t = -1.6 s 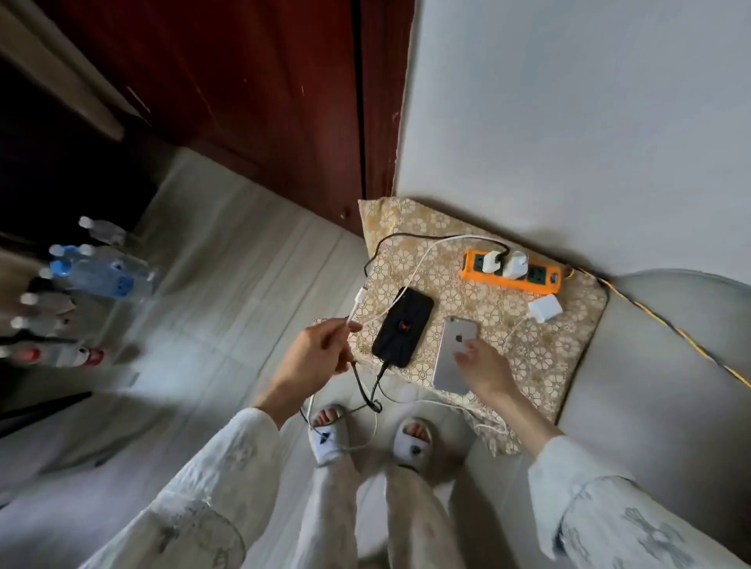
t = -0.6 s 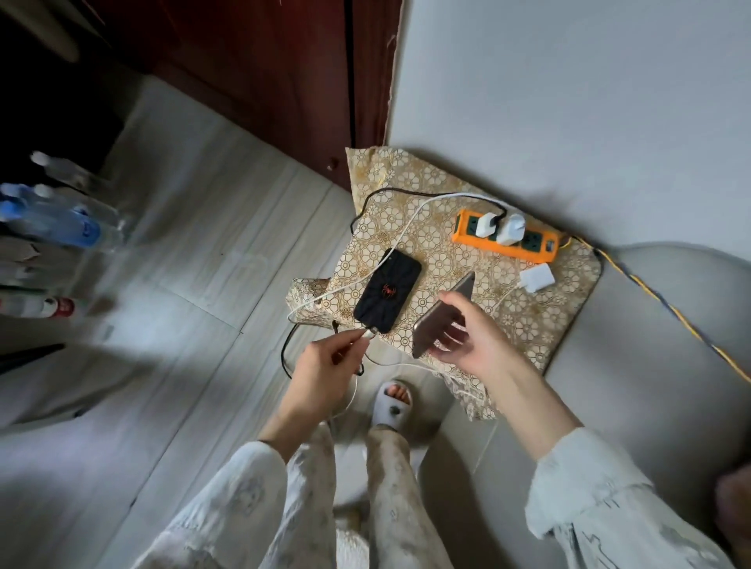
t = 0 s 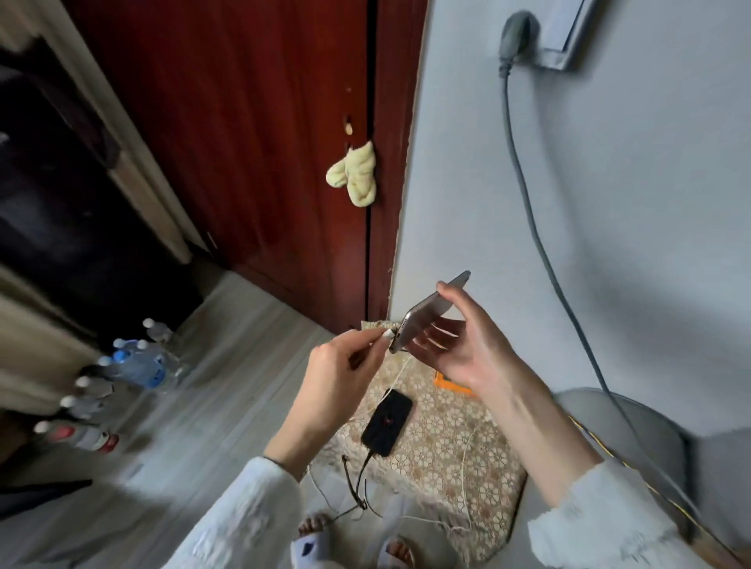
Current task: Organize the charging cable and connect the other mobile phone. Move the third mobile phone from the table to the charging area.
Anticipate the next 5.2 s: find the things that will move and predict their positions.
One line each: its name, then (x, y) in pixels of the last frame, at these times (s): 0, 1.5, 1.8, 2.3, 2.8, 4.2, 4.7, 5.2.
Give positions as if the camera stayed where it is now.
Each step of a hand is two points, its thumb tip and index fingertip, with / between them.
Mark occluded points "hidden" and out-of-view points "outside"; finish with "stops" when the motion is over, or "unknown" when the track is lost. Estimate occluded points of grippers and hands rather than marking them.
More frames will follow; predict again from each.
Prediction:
silver iPhone: (429, 311) (437, 415) (434, 434) (418, 430) (416, 430) hidden hidden hidden
white charging cable: (399, 373) (362, 405) (362, 405) (362, 405) (362, 405) (362, 405) hidden hidden
left hand: (388, 339)/(393, 333) (380, 460)/(382, 450) (353, 462)/(355, 435) (358, 452)/(378, 424) (360, 448)/(379, 421) outside/(95, 544) outside unknown
right hand: (430, 284)/(419, 305) (417, 406)/(430, 409) (413, 422)/(435, 436) (403, 424)/(444, 417) (411, 437)/(434, 420) (157, 506)/(163, 500) outside unknown

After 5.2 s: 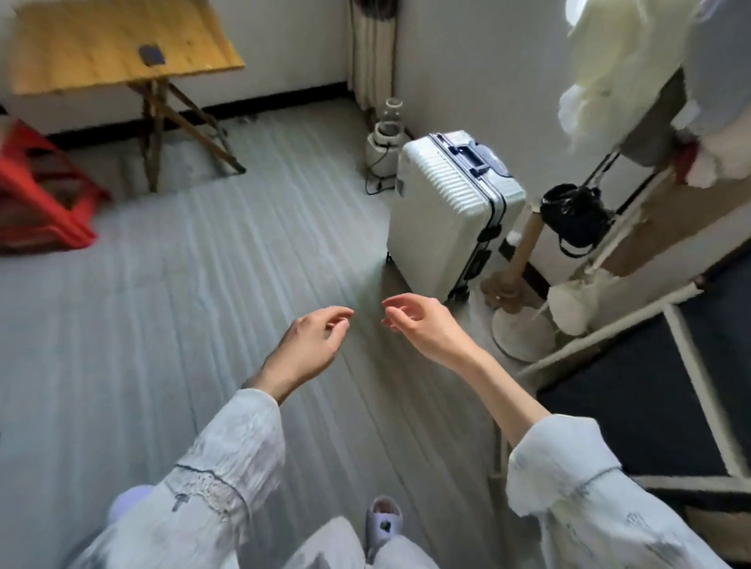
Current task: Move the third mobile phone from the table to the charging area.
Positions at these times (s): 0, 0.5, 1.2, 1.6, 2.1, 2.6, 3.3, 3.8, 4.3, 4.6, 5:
blue iPhone: (151, 54) (151, 54) (151, 54) (151, 54) (151, 54) (153, 53) (155, 69) (154, 70) (178, 46) (216, 29) (287, 60)
left hand: (345, 321)/(353, 312) (224, 186)/(232, 186) (150, 64)/(156, 68) (125, 39)/(130, 42) (110, 59)/(110, 57) (126, 82)/(114, 69) (127, 82)/(114, 69) (125, 82)/(114, 69) (134, 62)/(137, 66) (186, 37)/(193, 41) (277, 34)/(286, 38)
right hand: (388, 309)/(381, 308) (255, 171)/(254, 176) (180, 41)/(179, 47) (157, 14)/(156, 19) (142, 39)/(148, 41) (150, 66)/(152, 59) (148, 68)/(165, 66) (151, 67)/(162, 67) (182, 44)/(180, 45) (218, 28)/(217, 27) (291, 56)/(296, 61)

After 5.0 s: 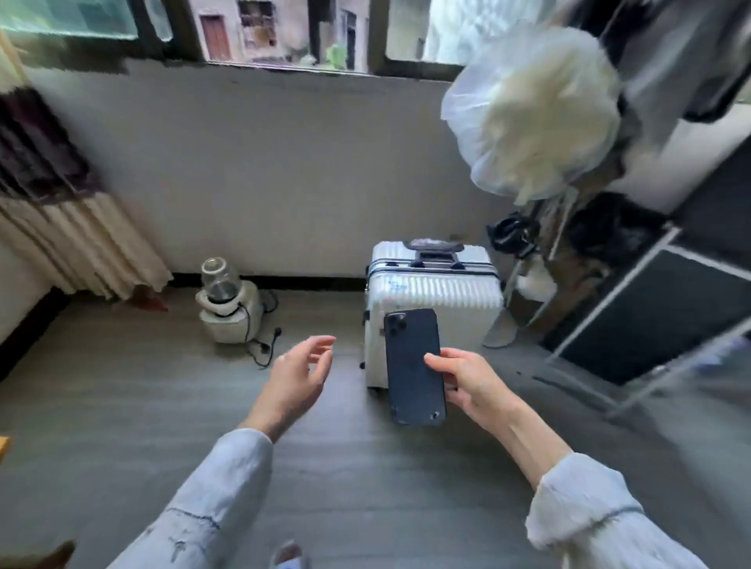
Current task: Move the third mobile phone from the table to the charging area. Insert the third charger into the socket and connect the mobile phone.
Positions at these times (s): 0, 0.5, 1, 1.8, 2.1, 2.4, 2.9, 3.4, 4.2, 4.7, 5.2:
blue iPhone: (414, 366) outside outside outside outside outside outside outside stops
left hand: (329, 352)/(334, 341) (714, 336)/(714, 334) outside outside outside outside outside outside outside outside outside
right hand: (423, 357)/(414, 354) outside outside outside outside outside outside outside outside outside outside

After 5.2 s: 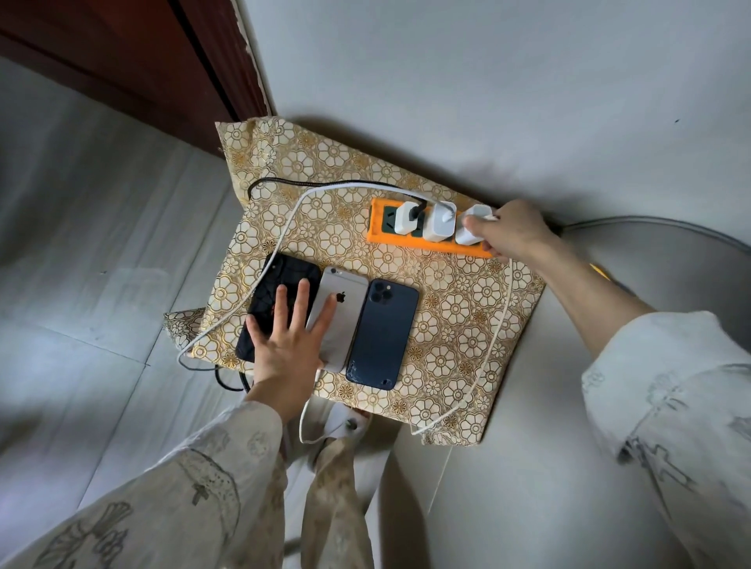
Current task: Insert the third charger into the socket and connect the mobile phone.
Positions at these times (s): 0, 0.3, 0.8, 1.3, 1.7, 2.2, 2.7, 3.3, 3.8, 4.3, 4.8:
white charging cable: (483, 366) (489, 360) (481, 371) (469, 431) outside hidden hidden hidden hidden hidden outside
left hand: (318, 356)/(328, 288) (320, 357)/(327, 289) (326, 352)/(331, 289) (380, 464)/(385, 403) (475, 492)/(495, 521) unknown
right hand: (459, 218)/(474, 234) (459, 216)/(472, 232) (462, 271)/(480, 277) (463, 408)/(450, 412) (663, 458)/(587, 433) unknown

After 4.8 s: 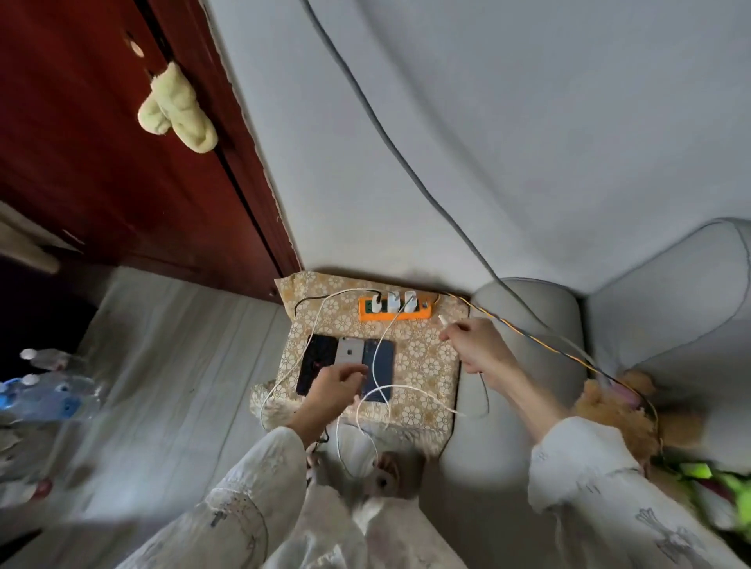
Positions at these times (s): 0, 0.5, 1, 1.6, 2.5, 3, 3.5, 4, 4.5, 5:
blue iPhone: (378, 370) (378, 370) (378, 370) (380, 373) (350, 364) (325, 289) (320, 267) (304, 243) (372, 309) (377, 369)
white charging cable: (411, 388) (388, 420) (394, 432) (402, 433) (404, 426) (378, 416) (376, 476) (379, 495) (385, 458) (390, 436)
left hand: (358, 373)/(368, 366) (355, 396)/(354, 376) (360, 405)/(365, 376) (373, 396)/(371, 377) (356, 367)/(357, 365) (331, 294)/(339, 288) (329, 281)/(336, 275) (314, 268)/(316, 257) (364, 333)/(373, 322) (326, 394)/(323, 376)
right hand: (449, 328)/(439, 340) (383, 347)/(377, 352) (407, 365)/(403, 371) (403, 374)/(395, 376) (398, 361)/(392, 368) (373, 303)/(371, 330) (378, 294)/(375, 312) (366, 288)/(354, 316) (396, 305)/(387, 305) (390, 366)/(384, 360)

